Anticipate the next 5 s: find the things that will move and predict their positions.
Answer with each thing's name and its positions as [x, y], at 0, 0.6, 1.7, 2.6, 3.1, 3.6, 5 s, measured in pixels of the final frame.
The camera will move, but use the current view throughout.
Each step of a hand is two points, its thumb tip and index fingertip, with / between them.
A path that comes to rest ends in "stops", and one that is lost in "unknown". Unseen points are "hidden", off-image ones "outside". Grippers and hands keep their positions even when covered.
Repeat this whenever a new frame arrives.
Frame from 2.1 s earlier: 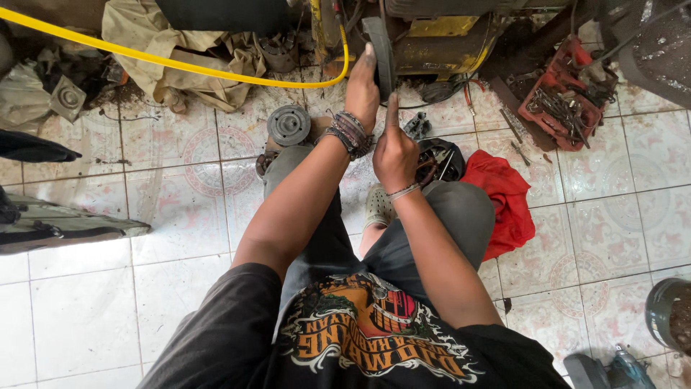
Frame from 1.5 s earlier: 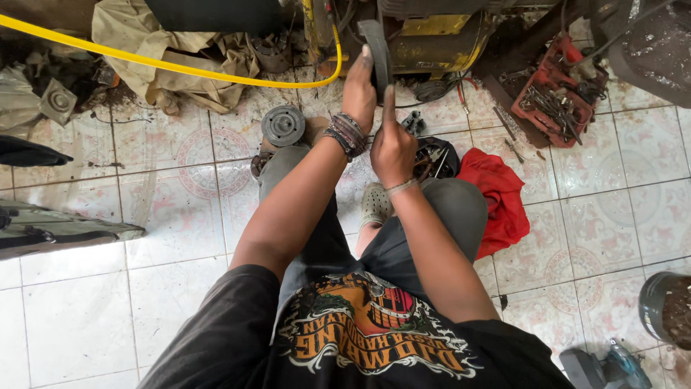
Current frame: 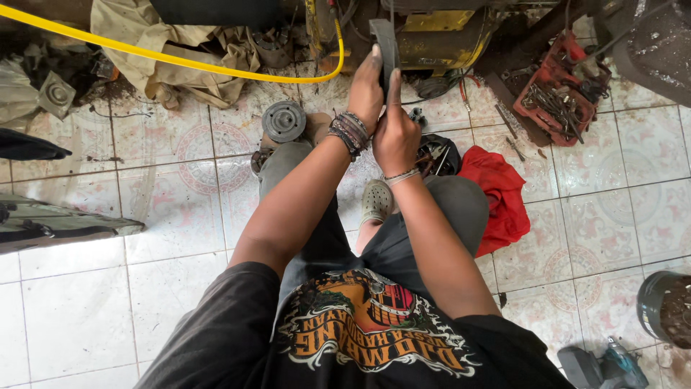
curved gray brake shoe: [387, 52] [385, 62] [386, 71] [383, 59] [361, 51] [424, 54] [456, 56]
hacksaw blade: [394, 48] [457, 38] [395, 64] [399, 65] [387, 60] hidden [445, 63]
left hand: [382, 55]/[395, 52] [372, 50]/[385, 43] [385, 57]/[400, 58] [392, 57]/[375, 43] [376, 43]/[361, 24] [392, 27]/[397, 36] [416, 86]/[405, 115]
right hand: [390, 116]/[401, 83] [449, 61]/[493, 28] [412, 101]/[409, 107] [398, 89]/[408, 78] [411, 74]/[412, 79] [468, 40]/[431, 33] [485, 50]/[450, 44]

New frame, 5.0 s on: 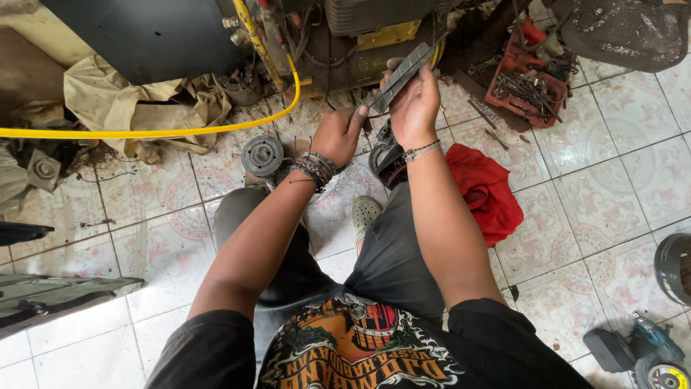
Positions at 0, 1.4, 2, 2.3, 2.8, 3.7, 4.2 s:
curved gray brake shoe: [403, 76] [403, 76] [396, 79] [397, 79] [395, 81] [397, 81] [389, 84]
right hand: [428, 65]/[395, 65] [430, 64]/[389, 67] [421, 70]/[387, 76] [422, 67]/[387, 75] [420, 71]/[388, 80] [422, 68]/[390, 80] [406, 74]/[379, 87]

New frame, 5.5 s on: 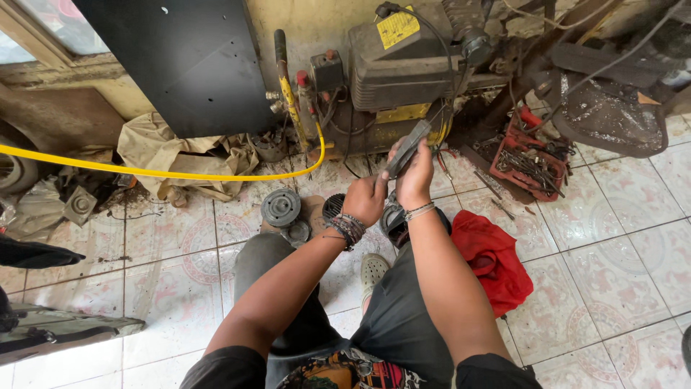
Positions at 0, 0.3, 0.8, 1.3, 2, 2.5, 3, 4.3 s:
curved gray brake shoe: [408, 148] [407, 150] [401, 151] [407, 145] [407, 148] [388, 149] [370, 143] [357, 154]
hacksaw blade: [412, 140] [411, 145] [406, 143] [406, 142] [397, 131] [401, 123] [390, 133] [398, 163]
left hand: [384, 175]/[384, 204] [383, 175]/[384, 203] [379, 172]/[383, 202] [380, 169]/[380, 203] [376, 165]/[370, 191] [392, 174]/[379, 167] [378, 169]/[366, 170] [351, 149]/[356, 127]
right hand: [428, 141]/[400, 147] [427, 141]/[397, 149] [417, 146]/[392, 152] [429, 138]/[399, 142] [426, 144]/[402, 143] [412, 142]/[371, 140] [377, 156]/[375, 142] [403, 152]/[383, 147]

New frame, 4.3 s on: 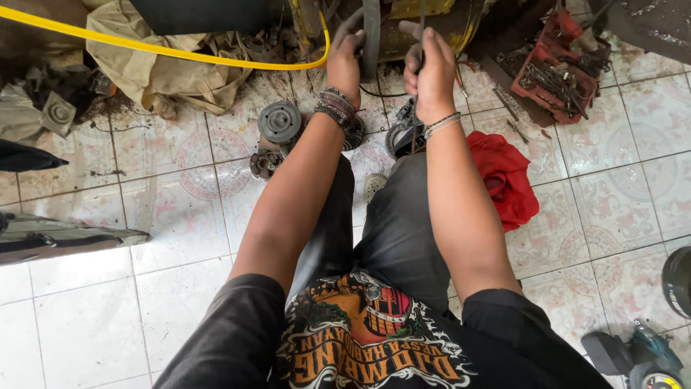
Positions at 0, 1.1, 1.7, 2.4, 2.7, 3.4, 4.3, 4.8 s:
curved gray brake shoe: [370, 35] [369, 38] [364, 16] [373, 20] [368, 15] [372, 17] [369, 19] [378, 17]
hacksaw blade: [420, 49] [383, 7] [376, 18] [382, 22] [377, 19] [378, 10] [374, 4] [384, 3]
left hand: [363, 26]/outside [355, 19]/[364, 1] [365, 14]/outside [369, 7]/[387, 20] [365, 1]/[382, 5] [364, 12]/outside [364, 11]/[366, 2] [375, 14]/[392, 26]
right hand: [428, 32]/[403, 28] [390, 55]/[390, 47] [381, 55]/[389, 66] [386, 53]/[393, 66] [385, 57]/[391, 68] [385, 55]/[387, 70] [381, 53]/[384, 67] [390, 48]/[395, 65]

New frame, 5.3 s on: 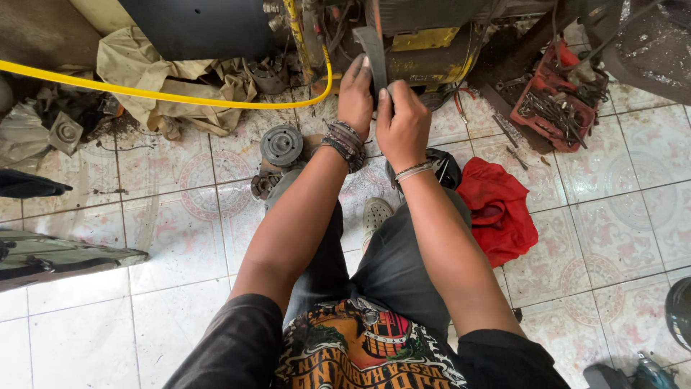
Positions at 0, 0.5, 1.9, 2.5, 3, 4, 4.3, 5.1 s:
curved gray brake shoe: [374, 59] [370, 65] [369, 69] [364, 64] [362, 65] [351, 62] [356, 59] [367, 72]
hacksaw blade: [381, 54] [424, 68] [377, 56] [369, 60] [374, 84] [363, 85] [362, 63] [373, 65]
left hand: [369, 55]/[381, 49] [357, 81]/[372, 57] [353, 53]/[367, 37] [362, 70]/[364, 48] [357, 67]/[361, 46] [346, 63]/[354, 46] [348, 67]/[357, 69] [365, 71]/[375, 56]
right hand: [387, 97]/[391, 112] [420, 84]/[417, 94] [390, 102]/[389, 99] [381, 110]/[389, 120] [373, 115]/[382, 123] [372, 109]/[382, 140] [373, 105]/[382, 138] [382, 105]/[369, 145]

